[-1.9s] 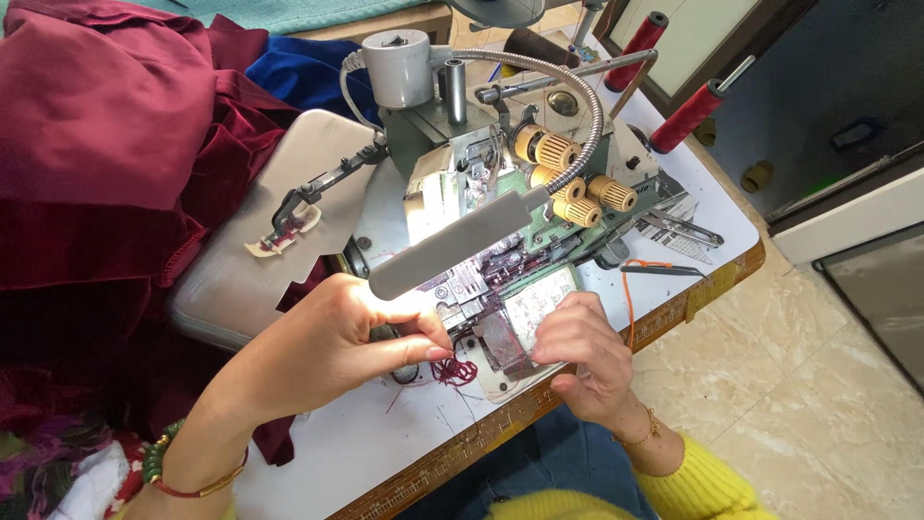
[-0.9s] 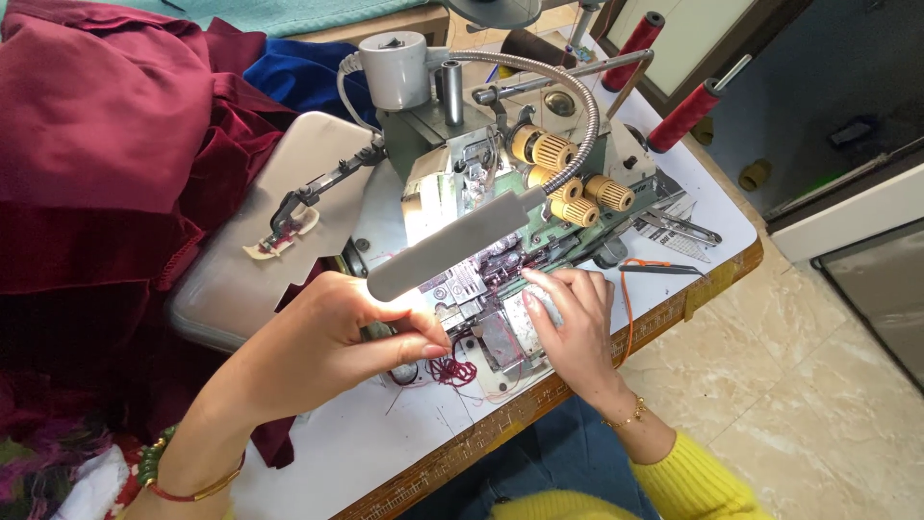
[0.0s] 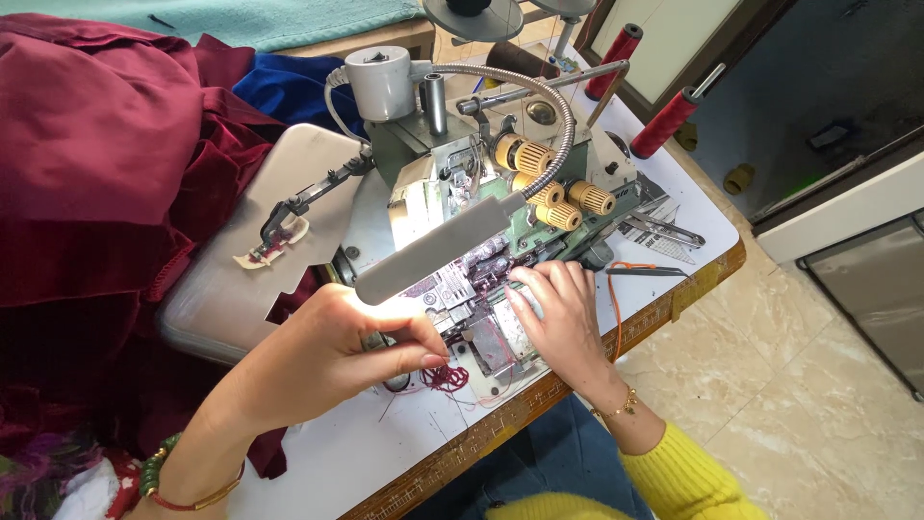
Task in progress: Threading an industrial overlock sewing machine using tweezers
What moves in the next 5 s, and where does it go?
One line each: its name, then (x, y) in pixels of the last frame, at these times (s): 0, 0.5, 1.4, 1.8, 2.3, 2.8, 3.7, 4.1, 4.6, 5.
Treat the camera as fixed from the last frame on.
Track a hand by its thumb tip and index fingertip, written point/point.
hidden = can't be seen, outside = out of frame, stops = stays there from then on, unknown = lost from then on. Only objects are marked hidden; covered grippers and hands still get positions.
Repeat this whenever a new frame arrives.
red sewing thread strand: (455, 354) (458, 352) (487, 360) (495, 349) (472, 352) (441, 419) hidden hidden (471, 346) (482, 316)
short dark thread scrap: hidden hidden hidden hidden hidden hidden (359, 396) (395, 421) stops
left hand: (443, 362)/(441, 381) (441, 360)/(438, 380) (435, 365)/(427, 378) (431, 362)/(423, 375) (432, 367)/(431, 376) (428, 440)/(421, 443) (386, 320)/(320, 323) (420, 336)/(383, 337) (418, 374)/(411, 378) (409, 368)/(410, 364)
right hand: (509, 292)/(512, 276) (510, 294)/(510, 275) (779, 54)/(803, 32) (734, 64)/(728, 70) (631, 232)/(640, 233) (467, 337)/(469, 308) (399, 425)/(387, 417) (390, 443)/(366, 439) (486, 329)/(498, 306) (487, 313)/(493, 311)

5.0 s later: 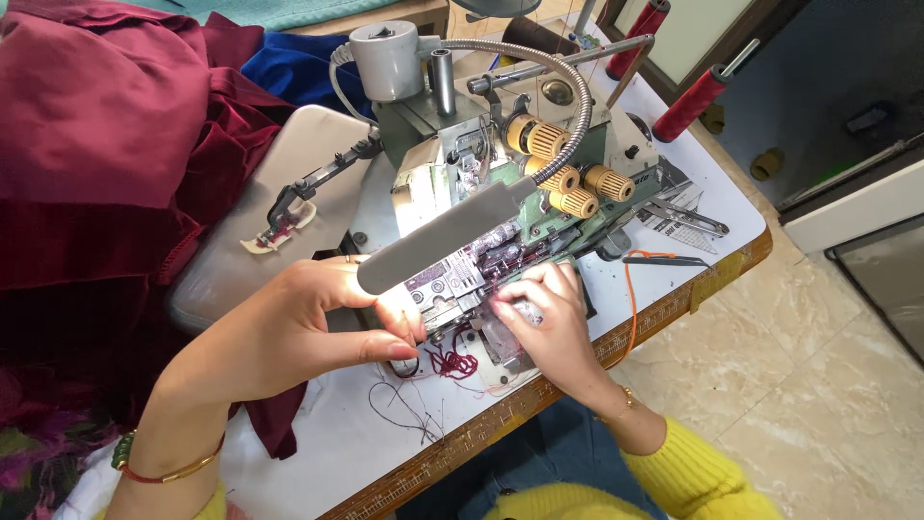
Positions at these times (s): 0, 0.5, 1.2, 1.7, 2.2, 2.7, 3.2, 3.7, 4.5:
metal thread snips: (690, 218) (690, 218) (690, 218) (690, 218) (684, 212) (716, 217) (541, 303) (525, 314) (672, 206)
red sewing thread strand: (488, 306) (565, 341) (626, 324) hidden hidden hidden (501, 331) stops
left hand: (412, 358)/(414, 354) (409, 352)/(415, 345) (411, 344)/(409, 345) (403, 345)/(395, 345) (406, 347)/(398, 353) (413, 348)/(413, 355) (412, 351)/(416, 350) (412, 351)/(416, 350) (417, 351)/(397, 364)
right hand: (497, 302)/(502, 299) (575, 336)/(575, 347) (639, 319)/(633, 332) (689, 270)/(689, 270) (678, 220)/(678, 205) (735, 219)/(719, 219) (529, 303)/(567, 296) (522, 321)/(549, 300) (686, 197)/(695, 181)

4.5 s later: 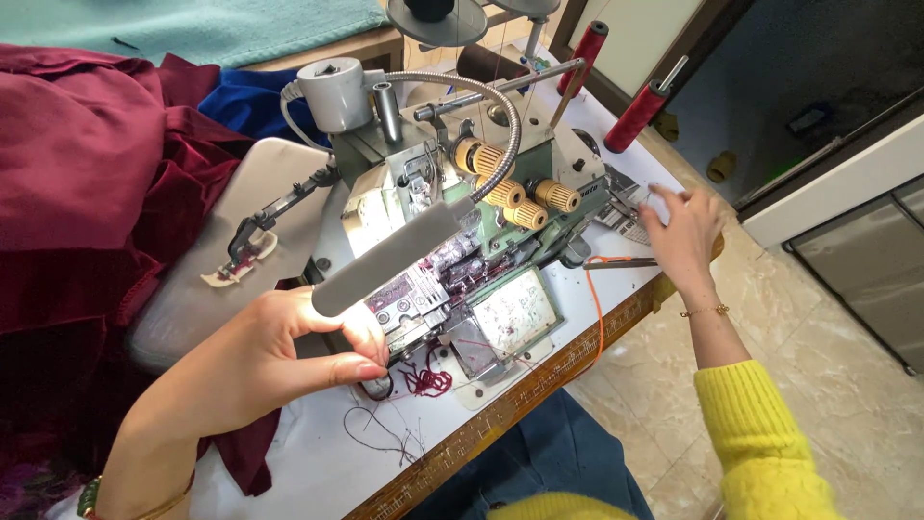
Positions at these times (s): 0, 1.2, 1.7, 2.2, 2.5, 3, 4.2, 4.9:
metal thread snips: (630, 212) (646, 227) (646, 227) (646, 227) (646, 227) (646, 227) (682, 202) (438, 410)
red sewing thread strand: (494, 351) (494, 351) (494, 351) (494, 351) (494, 351) (473, 341) (454, 340) (454, 331)
left hand: (384, 370)/(366, 385) (384, 367)/(378, 375) (380, 368)/(381, 373) (376, 366)/(383, 363) (368, 372)/(373, 368) (372, 370)/(377, 362) (395, 378)/(393, 381) (390, 375)/(391, 369)

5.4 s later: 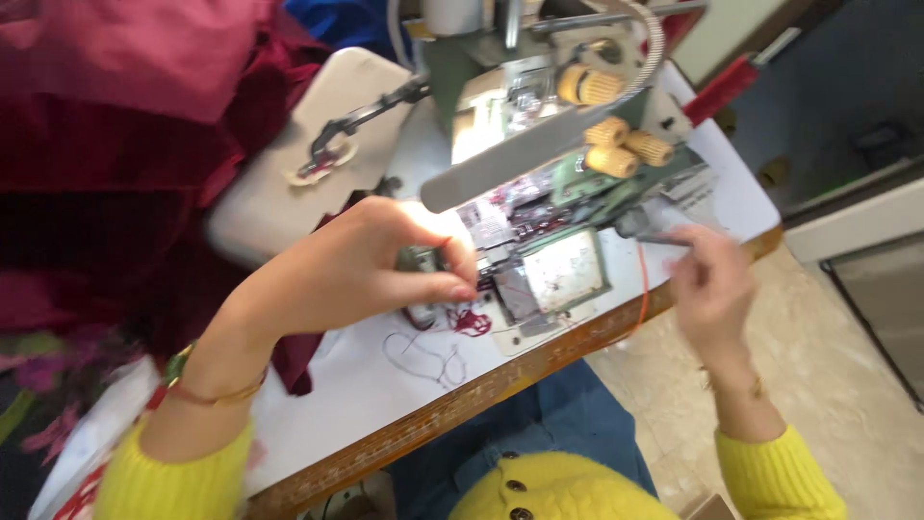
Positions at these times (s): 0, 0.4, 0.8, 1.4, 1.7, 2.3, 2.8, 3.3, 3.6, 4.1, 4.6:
metal thread snips: (671, 227) (695, 200) (699, 185) stops
red sewing thread strand: (481, 295) (460, 356) (504, 394) (525, 375) (534, 303) (528, 269) (520, 246) (522, 245) (520, 251) (519, 236) (521, 240)
left hand: (479, 303)/(467, 311) (471, 342)/(455, 346) (492, 386)/(470, 386) (503, 370)/(492, 373) (513, 303)/(508, 307) (513, 266)/(517, 222) (486, 232)/(449, 263) (495, 239)/(479, 246) (500, 243)/(487, 254) (491, 238)/(457, 266) (498, 239)/(497, 234)
right hand: (669, 254)/(676, 246) (714, 185)/(709, 196) (680, 206)/(688, 190) (514, 372)/(511, 353) (530, 300)/(535, 298) (524, 250)/(530, 260) (527, 239)/(526, 261) (527, 230)/(517, 261) (532, 227)/(521, 271) (562, 240)/(527, 234) (524, 238)/(532, 247)

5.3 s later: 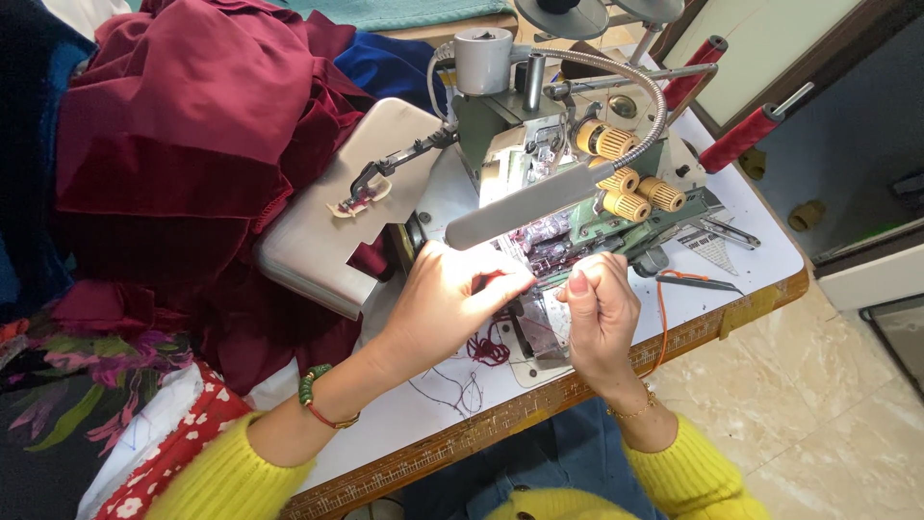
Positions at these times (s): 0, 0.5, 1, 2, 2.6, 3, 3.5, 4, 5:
metal tweezers with orange cord: (697, 282) (697, 282) (697, 282) (697, 282) (694, 280) (773, 313) (700, 308) hidden hidden
red sewing thread strand: (549, 286) (555, 295) (554, 308) (554, 324) (478, 263) (485, 260) (472, 242) (467, 231) (470, 239)
left hand: (527, 279)/(522, 283) (542, 301)/(546, 273) (532, 311)/(528, 300) (542, 323)/(545, 324) (487, 260)/(481, 253) (473, 243)/(479, 245) (457, 249)/(456, 250) (452, 247)/(432, 251) (453, 250)/(430, 254)
right hand: (578, 273)/(568, 306) (577, 275)/(563, 308) (584, 283)/(571, 323) (561, 325)/(566, 327) (694, 291)/(693, 278) (750, 304)/(758, 300) (697, 295)/(688, 295) (841, 102)/(799, 107) (709, 171)/(688, 171)

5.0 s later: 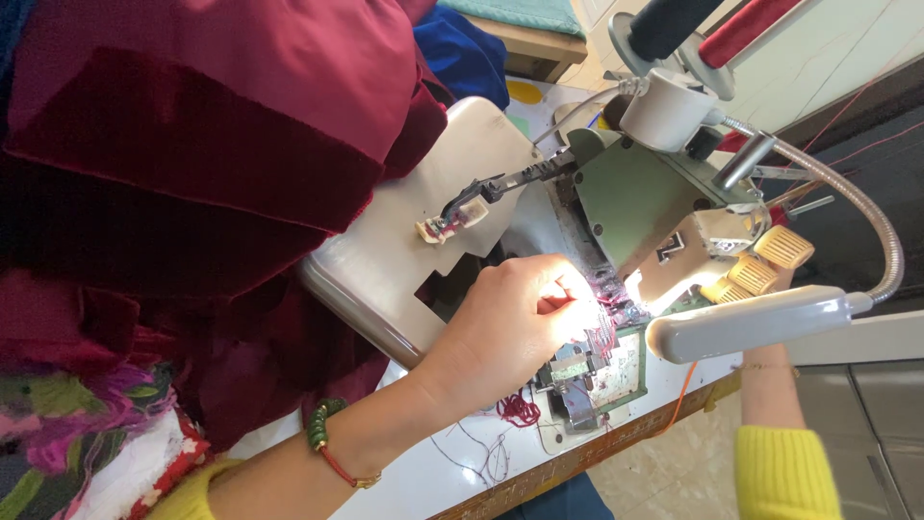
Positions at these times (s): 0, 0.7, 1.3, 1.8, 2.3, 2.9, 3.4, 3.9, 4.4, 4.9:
metal tweezers with orange cord: hidden hidden hidden (801, 329) (792, 499) (791, 507) (744, 470) (738, 471) (751, 481) (749, 507)
red sewing thread strand: (601, 312) (601, 305) (599, 302) (602, 307) (642, 365) (654, 379) (645, 355) (636, 355) (638, 357) (630, 380)
left hand: (565, 316)/(545, 319) (566, 309)/(543, 313) (568, 305)/(549, 311) (571, 311)/(550, 317) (630, 363)/(596, 370) (628, 359)/(603, 371) (618, 352)/(590, 359) (605, 346)/(590, 358) (609, 323)/(618, 335) (576, 293)/(587, 304)
right hand: (748, 255)/(723, 248) (737, 262)/(722, 259) (813, 224)/(802, 224) (848, 315)/(821, 308) outside/(737, 448) (715, 462)/(728, 447) (663, 410)/(698, 415) (666, 410)/(699, 433) (675, 415)/(710, 445) (688, 458)/(720, 484)

